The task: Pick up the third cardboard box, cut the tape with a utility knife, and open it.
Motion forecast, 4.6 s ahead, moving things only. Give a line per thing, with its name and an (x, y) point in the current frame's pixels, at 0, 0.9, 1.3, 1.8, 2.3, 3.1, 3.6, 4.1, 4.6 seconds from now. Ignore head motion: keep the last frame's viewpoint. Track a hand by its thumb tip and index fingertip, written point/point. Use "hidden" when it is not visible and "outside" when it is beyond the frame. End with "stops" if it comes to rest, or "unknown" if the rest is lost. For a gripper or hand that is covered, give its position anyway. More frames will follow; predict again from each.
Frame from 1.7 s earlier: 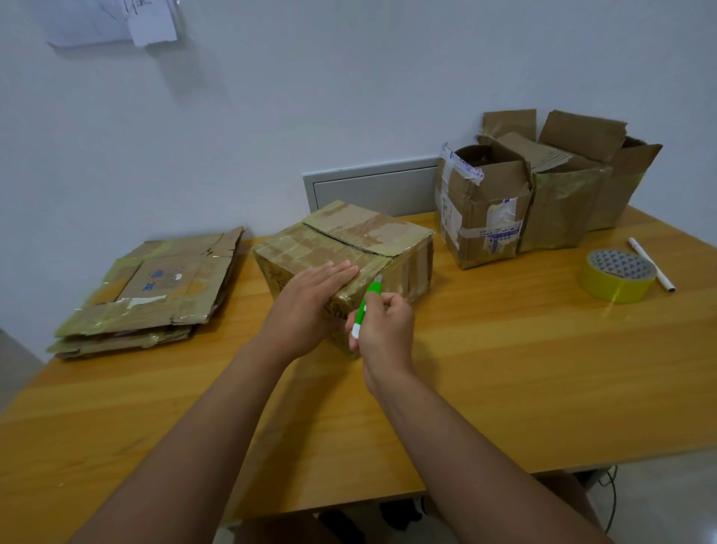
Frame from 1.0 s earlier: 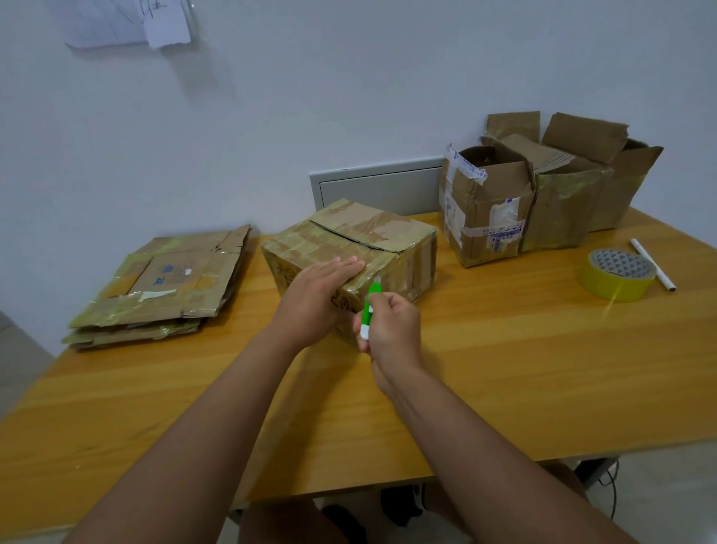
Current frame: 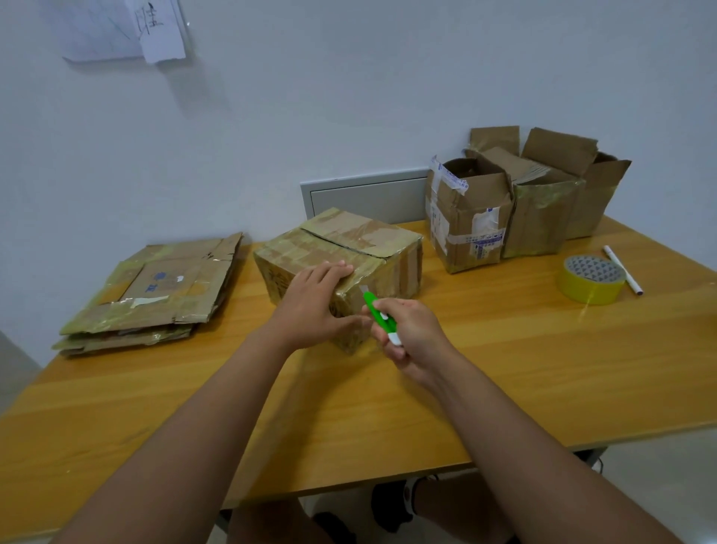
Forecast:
taped brown cardboard box: (339, 266) (348, 268) (349, 266) (360, 273) (358, 273) (354, 277) (342, 276) (348, 268) (354, 267)
green utility knife: (381, 316) (378, 226) (386, 235) (384, 243) (389, 234) (382, 238) (377, 236) (409, 218) (371, 292)
left hand: (366, 316)/(351, 264) (357, 275)/(353, 252) (358, 272)/(348, 255) (362, 257)/(322, 249) (360, 260)/(329, 264) (363, 263)/(328, 265) (345, 259)/(334, 237) (362, 263)/(361, 264) (357, 253)/(362, 263)
right hand: (374, 304)/(363, 316) (379, 234)/(376, 239) (380, 241)/(381, 249) (382, 238)/(380, 245) (389, 236)/(390, 249) (384, 240)/(383, 253) (377, 236)/(374, 244) (408, 226)/(402, 231) (373, 285)/(365, 301)

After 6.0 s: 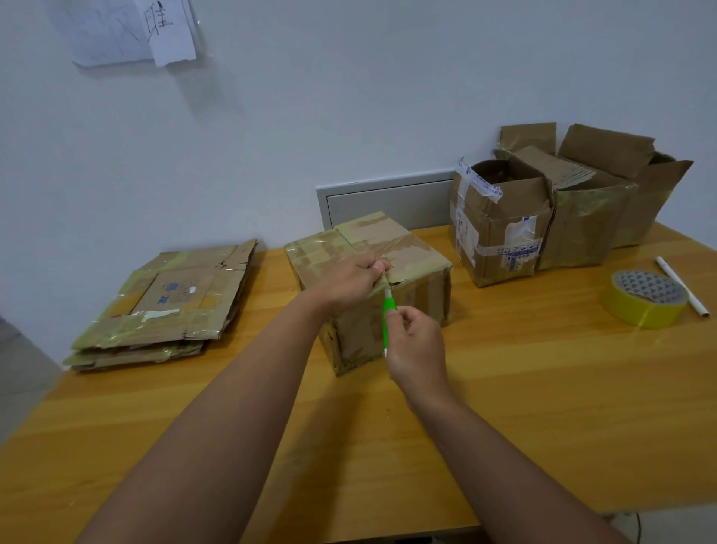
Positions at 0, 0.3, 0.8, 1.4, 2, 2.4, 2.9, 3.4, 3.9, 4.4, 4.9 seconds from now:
green utility knife: (388, 314) (396, 305) (401, 317) (421, 260) (415, 259) (446, 250) (450, 256) (437, 262) (430, 259) (424, 298) (446, 297)
left hand: (379, 262)/(389, 275) (381, 264)/(390, 275) (382, 265)/(395, 270) (366, 244)/(379, 254) (380, 284)/(382, 275) (390, 281)/(394, 266) (373, 289)/(382, 281) (354, 296)/(369, 287) (372, 300)/(383, 284) (384, 277)/(367, 265) (383, 275)/(383, 259)
right hand: (392, 305)/(383, 326) (398, 305)/(389, 324) (400, 316)/(389, 334) (421, 263)/(413, 276) (415, 263)/(410, 270) (441, 258)/(437, 261) (446, 263)/(450, 265) (436, 271)/(431, 272) (430, 270)/(429, 269) (441, 308)/(435, 288) (456, 306)/(458, 287)

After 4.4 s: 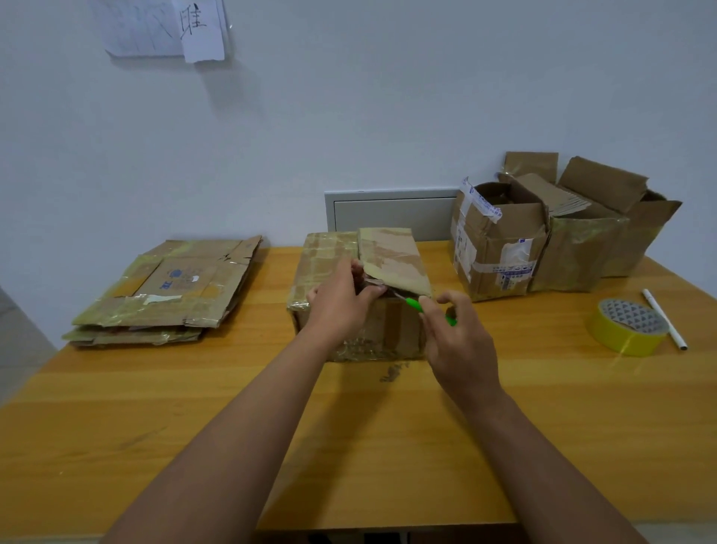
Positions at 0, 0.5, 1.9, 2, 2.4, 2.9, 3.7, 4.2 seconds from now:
taped brown cardboard box: (361, 295) (361, 295) (373, 306) (376, 305) (380, 298) (385, 295) (383, 293) (376, 296)
green utility knife: (419, 306) (440, 306) (445, 269) (453, 270) (440, 274) (432, 278) (411, 316) (409, 309)
left hand: (383, 283)/(369, 269) (383, 281)/(383, 266) (383, 288)/(382, 269) (415, 306)/(395, 287) (409, 295)/(403, 272) (393, 297)/(410, 292) (386, 278)/(394, 294) (388, 273)/(394, 291)
right hand: (434, 317)/(430, 297) (449, 316)/(453, 299) (451, 274)/(452, 280) (457, 275)/(456, 282) (443, 282)/(439, 288) (437, 287)/(430, 289) (414, 319)/(405, 335) (411, 311)/(407, 335)

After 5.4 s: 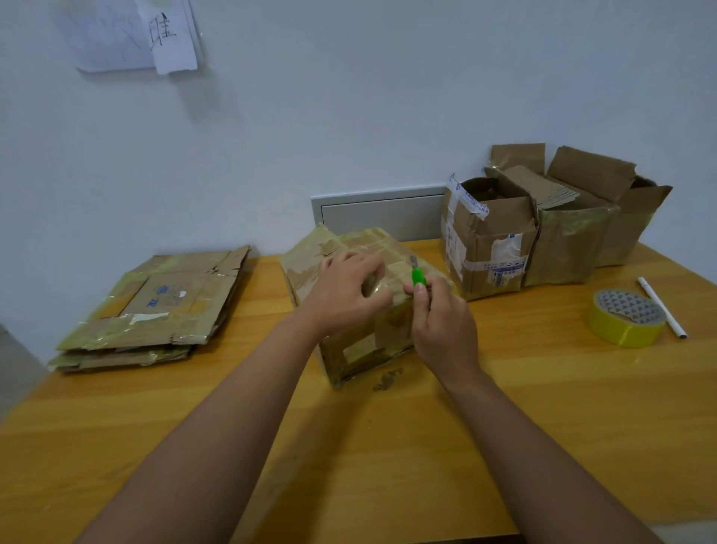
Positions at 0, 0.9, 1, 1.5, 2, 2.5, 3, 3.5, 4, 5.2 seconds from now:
green utility knife: (418, 276) (425, 281) (428, 280) (437, 277) (433, 285) (407, 320) (400, 312) (397, 308) (409, 307) (407, 288)
left hand: (389, 288)/(377, 289) (376, 304)/(391, 273) (378, 300)/(393, 272) (380, 301)/(392, 265) (380, 293)/(375, 280) (381, 293)/(377, 287) (379, 291)/(376, 286) (377, 287)/(374, 279) (377, 287)/(374, 280) (377, 301)/(372, 234)
right hand: (419, 286)/(414, 290) (430, 291)/(425, 291) (432, 290)/(425, 291) (439, 288)/(430, 283) (439, 294)/(439, 285) (417, 329)/(407, 305) (415, 326)/(412, 312) (414, 321)/(409, 315) (421, 320)/(418, 303) (402, 285)/(409, 266)

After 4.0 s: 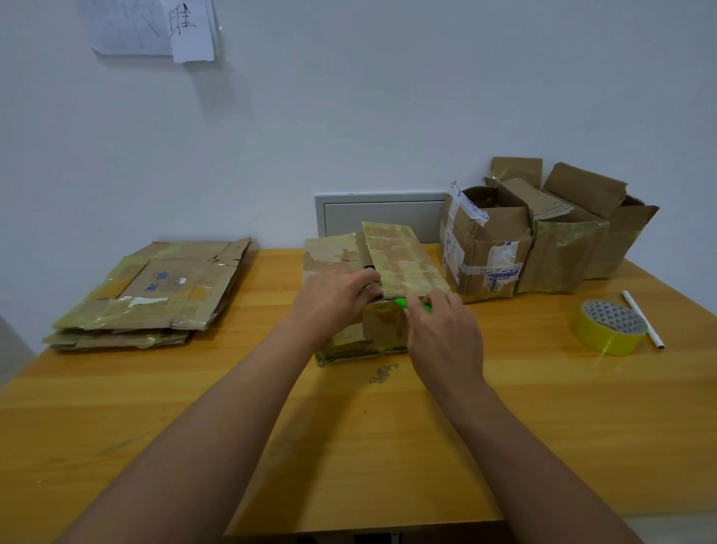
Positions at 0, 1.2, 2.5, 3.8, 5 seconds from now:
taped brown cardboard box: (372, 294) (365, 291) (320, 268) (305, 274) (318, 274)
green utility knife: (409, 304) (408, 286) (388, 225) (340, 238) (360, 223)
left hand: (379, 284)/(376, 277) (378, 297)/(378, 232) (301, 310)/(309, 268) (345, 328)/(331, 294) (310, 286)/(314, 240)
right hand: (420, 318)/(418, 301) (404, 283)/(411, 265) (384, 225)/(384, 241) (327, 235)/(330, 237) (348, 236)/(365, 231)

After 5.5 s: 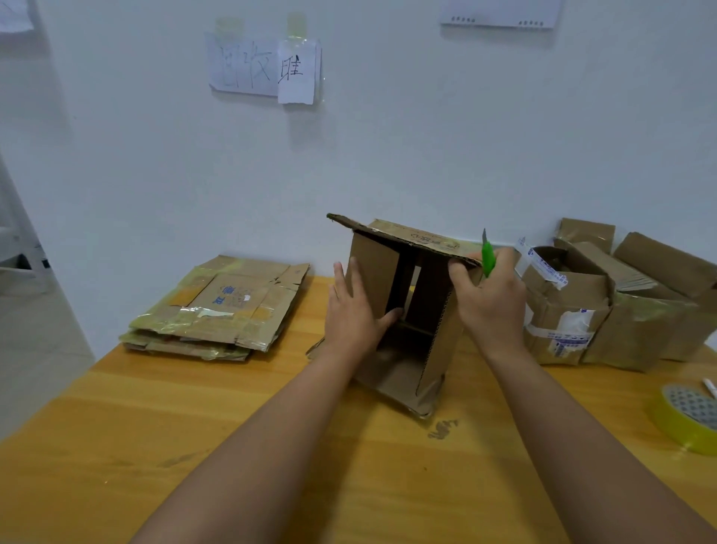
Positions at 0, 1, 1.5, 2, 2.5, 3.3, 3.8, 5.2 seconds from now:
taped brown cardboard box: (403, 312) (394, 322) (409, 323) (413, 322) (403, 326) (423, 321) (433, 327) (439, 339)
green utility knife: (487, 256) (475, 280) (491, 280) (531, 278) (477, 272) (456, 292) (451, 286) (459, 268)
left hand: (398, 308)/(350, 258) (327, 319)/(293, 279) (417, 321)/(419, 267) (435, 310)/(448, 286) (406, 313)/(398, 280) (423, 347)/(418, 282) (416, 330)/(401, 292) (442, 317)/(394, 266)
right hand: (455, 260)/(478, 267) (438, 298)/(468, 287) (450, 295)/(477, 279) (504, 282)/(510, 267) (442, 285)/(465, 275) (439, 315)/(447, 295) (432, 309)/(428, 285) (443, 291)/(463, 259)

